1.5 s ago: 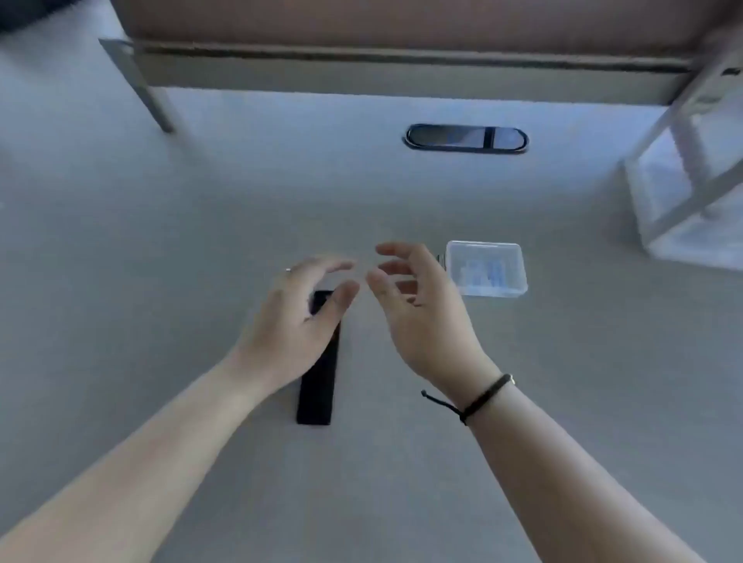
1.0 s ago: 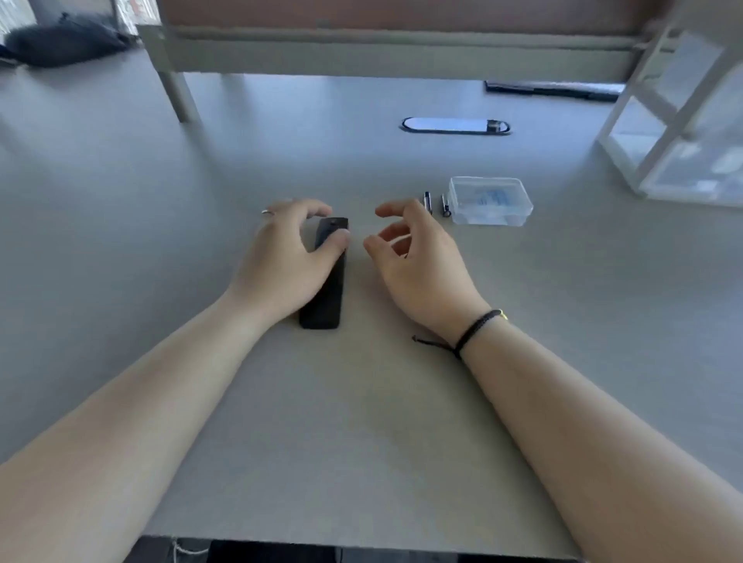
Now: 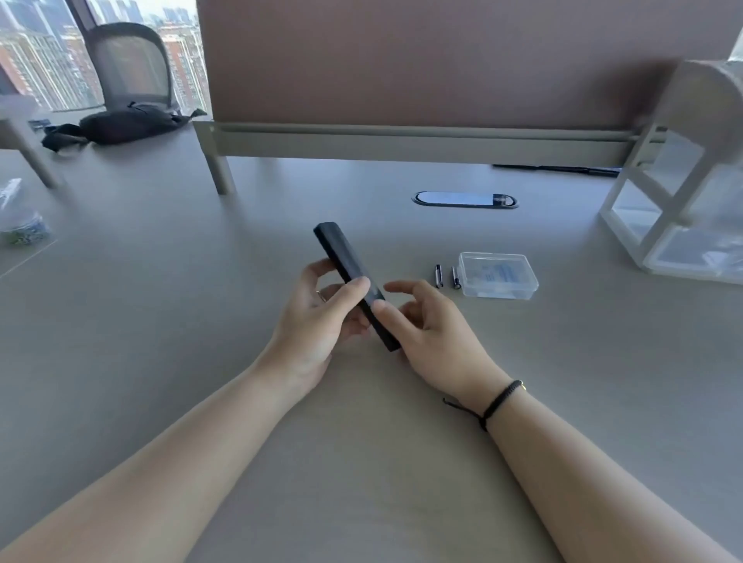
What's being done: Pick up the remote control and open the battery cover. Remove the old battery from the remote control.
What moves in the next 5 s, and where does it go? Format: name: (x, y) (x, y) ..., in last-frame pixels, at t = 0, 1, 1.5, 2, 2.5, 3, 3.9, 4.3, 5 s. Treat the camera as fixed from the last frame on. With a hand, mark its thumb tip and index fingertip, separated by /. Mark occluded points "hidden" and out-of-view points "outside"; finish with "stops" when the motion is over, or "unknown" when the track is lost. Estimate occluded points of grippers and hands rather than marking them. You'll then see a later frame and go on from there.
black remote control: (356, 284) (368, 283) (352, 267) (294, 252) (355, 270) (382, 280) (386, 285) stops
black battery cover: (387, 329) (388, 331) (376, 315) (382, 318) hidden hidden hidden hidden hidden
black and gold battery: hidden hidden hidden (323, 287) (351, 309) (372, 315) (376, 328) (376, 333) (377, 340)
black and gold battery: hidden hidden hidden (332, 283) (364, 310) (380, 326) (383, 338) (383, 341) (386, 345)
left hand: (363, 282)/(353, 267) (381, 260)/(399, 287) (363, 247)/(375, 271) (299, 233)/(319, 251) (329, 236)/(388, 273) (371, 255)/(409, 306) (382, 268)/(400, 314) (383, 271)/(403, 310) (388, 274)/(404, 317)
right hand: (374, 302)/(381, 288) (371, 291)/(373, 320) (371, 296)/(373, 302) (386, 305)/(393, 302) (392, 308)/(392, 298) (378, 323)/(380, 306) (388, 313)/(380, 313) (382, 313)/(380, 317) (377, 313)/(385, 320)

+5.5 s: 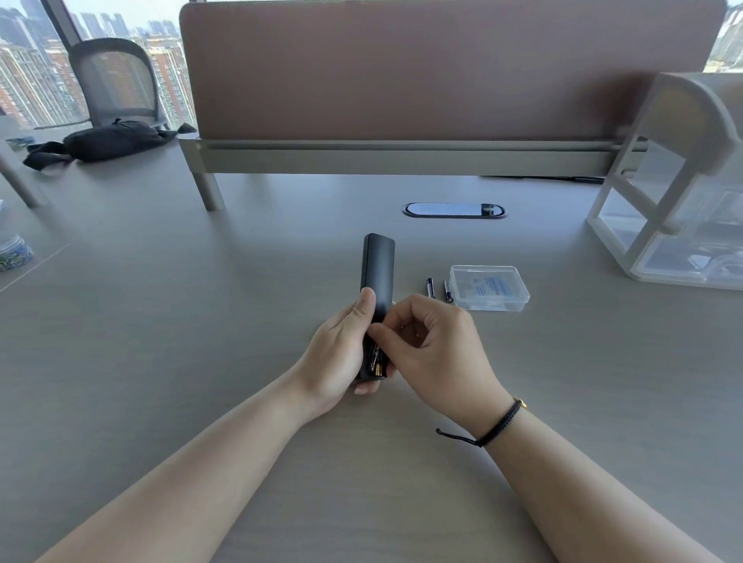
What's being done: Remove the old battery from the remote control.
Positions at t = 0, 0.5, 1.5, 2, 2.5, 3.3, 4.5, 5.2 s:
black remote control: (376, 304) (363, 301) (355, 299) (360, 300) (371, 305) (363, 304) (359, 297) (356, 295)
black and gold battery: (374, 358) (409, 322) hidden hidden hidden hidden hidden (411, 351)
black and gold battery: (381, 362) (368, 342) (364, 340) (366, 340) (373, 352) (365, 342) (364, 333) (440, 296)
left hand: (373, 289)/(397, 330) (362, 282)/(392, 311) (350, 279)/(386, 307) (350, 279)/(387, 306) (364, 286)/(399, 322) (353, 281)/(388, 302) (353, 283)/(396, 300) (357, 284)/(387, 300)
right hand: (374, 324)/(388, 338) (420, 304)/(421, 304) (371, 354)/(366, 350) (370, 353)/(367, 351) (376, 351)/(378, 338) (375, 353)/(376, 367) (373, 353)/(360, 354) (450, 301)/(456, 302)

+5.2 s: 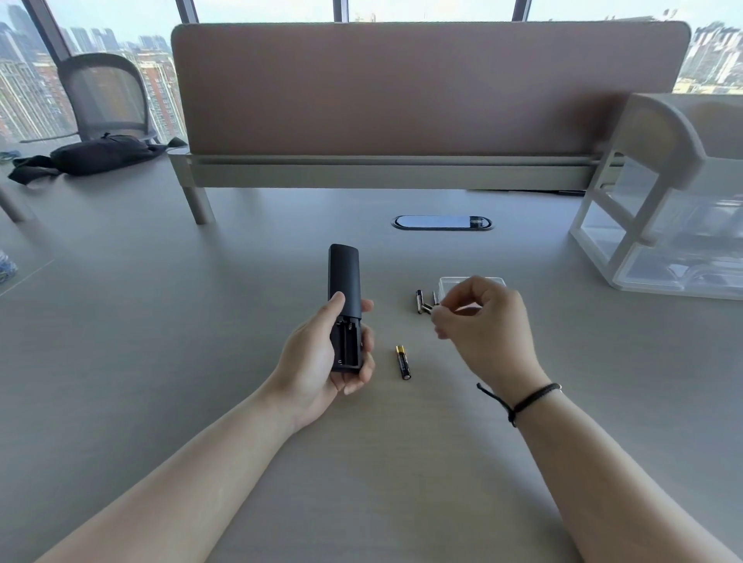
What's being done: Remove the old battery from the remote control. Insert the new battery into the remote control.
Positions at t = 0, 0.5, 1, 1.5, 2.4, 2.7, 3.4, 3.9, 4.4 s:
black remote control: (346, 308) (347, 307) (330, 301) (330, 299) (338, 299) (340, 299) (342, 300) (357, 303) (352, 302)
black and gold battery: (428, 308) (414, 345) (390, 350) stops
silver and blue battery: (419, 301) (419, 301) (419, 301) (417, 309) (413, 323) (416, 328) (411, 320) (353, 340) (347, 338)
left hand: (347, 298)/(377, 312) (344, 297)/(375, 312) (327, 284)/(361, 306) (327, 279)/(357, 310) (333, 279)/(365, 313) (335, 282)/(367, 314) (337, 282)/(368, 316) (355, 288)/(393, 326) (347, 287)/(383, 322)
right hand: (438, 312)/(445, 313) (422, 352)/(423, 352) (448, 313)/(443, 310) (414, 308)/(410, 310) (425, 321)/(416, 314) (423, 331)/(418, 333) (418, 322)/(409, 320) (364, 331)/(363, 330) (344, 356)/(341, 321)

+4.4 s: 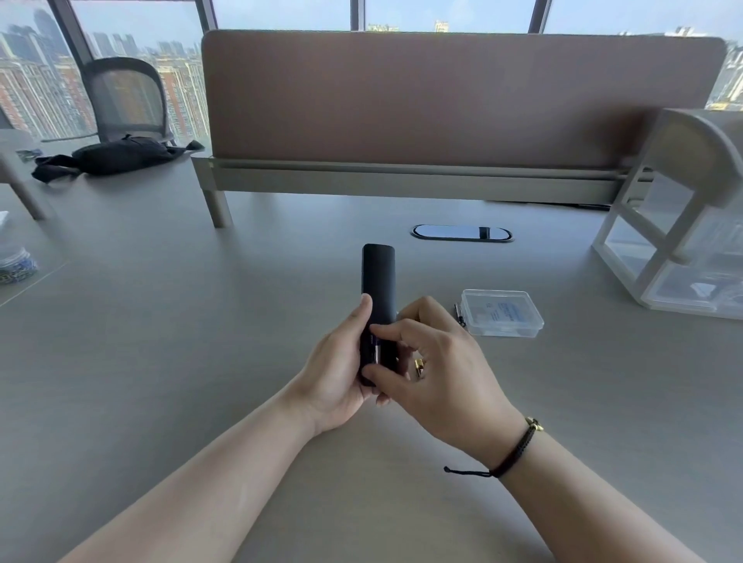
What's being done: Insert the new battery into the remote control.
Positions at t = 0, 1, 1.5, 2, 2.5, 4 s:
left hand: (375, 298)/(410, 335) (382, 298)/(410, 342) (379, 297)/(403, 347) (389, 313)/(400, 336) (386, 310)/(395, 324) (385, 311)/(398, 323)
right hand: (371, 369)/(368, 332) (385, 350)/(384, 340) (376, 359)/(373, 337) (369, 364)/(364, 349) (427, 303)/(431, 328) (429, 324)/(445, 311)

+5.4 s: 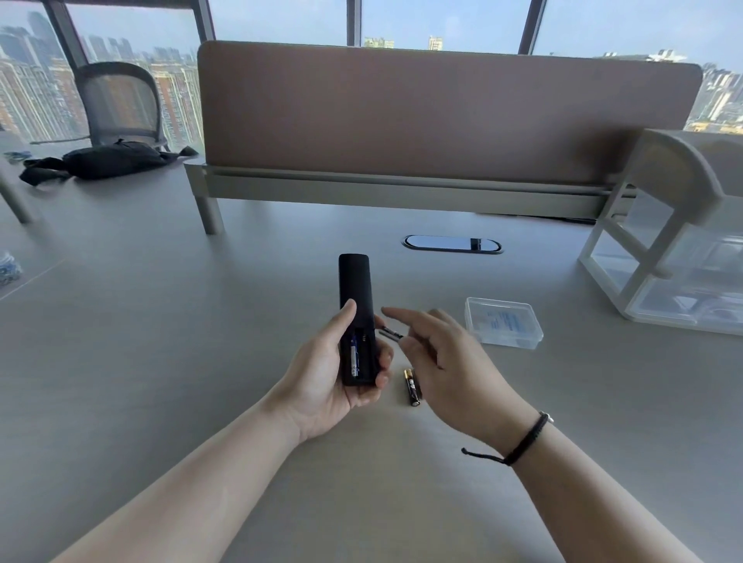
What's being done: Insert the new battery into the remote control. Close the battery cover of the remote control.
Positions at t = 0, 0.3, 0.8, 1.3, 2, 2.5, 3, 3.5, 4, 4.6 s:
black remote control: (358, 319) (354, 318) (356, 318) (359, 317) (360, 320) (372, 319) (341, 305) (299, 297) (323, 304) (330, 300)
black battery cover: hidden hidden hidden hidden hidden hidden hidden (352, 371) (369, 363) (376, 352)
silver and blue battery: (354, 358) (352, 356) (353, 356) (360, 359) (359, 363) (358, 367) (335, 350) (314, 333) (339, 341) hidden
silver and blue battery: (391, 334) (393, 342) (388, 341) (382, 351) (374, 357) (369, 363) (347, 347) (314, 328) (341, 339) hidden
left hand: (361, 302)/(385, 333) (356, 300)/(382, 328) (357, 302)/(383, 331) (365, 308)/(392, 326) (379, 322)/(391, 333) (380, 316)/(395, 347) (344, 295)/(365, 325) (320, 296)/(328, 304) (355, 304)/(357, 312) (349, 296)/(366, 309)
right hand: (406, 336)/(379, 308) (394, 352)/(378, 330) (383, 351)/(374, 328) (383, 362)/(379, 359) (371, 375)/(371, 363) (368, 385)/(412, 386) (368, 356)/(416, 374) (349, 388)/(356, 364) (354, 368)/(362, 353) (387, 365)/(386, 352)

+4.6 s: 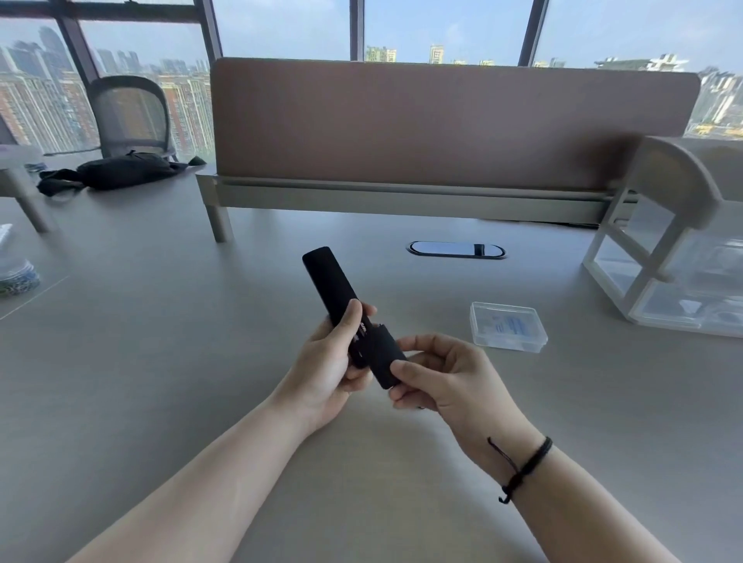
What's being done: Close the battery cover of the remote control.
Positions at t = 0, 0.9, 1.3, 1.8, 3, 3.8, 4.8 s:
black remote control: (339, 305) (348, 318) (339, 328) (346, 327) (346, 334) (352, 333) (356, 334)
black battery cover: (384, 355) (397, 361) (382, 372) (390, 367) (401, 360) (406, 349) (414, 352)
left hand: (358, 301)/(374, 314) (397, 341)/(396, 327) (395, 332)/(385, 341) (376, 306)/(387, 331) (398, 341)/(390, 331) (408, 375)/(400, 331) (402, 367)/(413, 341)
right hand: (395, 368)/(394, 355) (403, 355)/(411, 353) (392, 363)/(399, 361) (399, 357)/(403, 358) (410, 345)/(407, 349) (423, 336)/(417, 346) (418, 342)/(418, 341)

